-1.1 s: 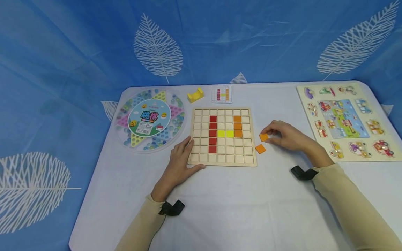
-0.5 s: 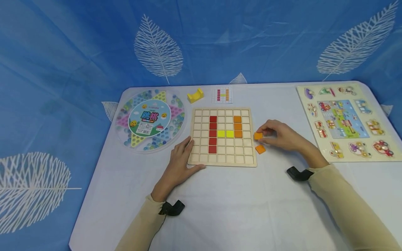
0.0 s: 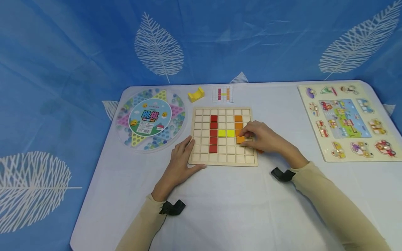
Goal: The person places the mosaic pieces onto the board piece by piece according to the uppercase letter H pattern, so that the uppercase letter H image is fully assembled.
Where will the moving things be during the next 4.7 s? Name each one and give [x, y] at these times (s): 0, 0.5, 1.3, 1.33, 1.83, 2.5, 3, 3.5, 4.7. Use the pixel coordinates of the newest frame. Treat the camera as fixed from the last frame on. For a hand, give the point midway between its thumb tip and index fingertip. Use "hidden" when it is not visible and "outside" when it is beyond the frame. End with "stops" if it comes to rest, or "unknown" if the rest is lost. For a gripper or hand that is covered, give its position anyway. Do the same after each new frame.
orange square mosaic tile: [261, 149] [261, 149] [261, 149] [261, 149] [261, 149] [261, 148] [262, 148] [261, 148] [241, 149]
right hand: [243, 142] [241, 142] [249, 143] [250, 143] [262, 151] [264, 150] [264, 150] [264, 150] [243, 152]

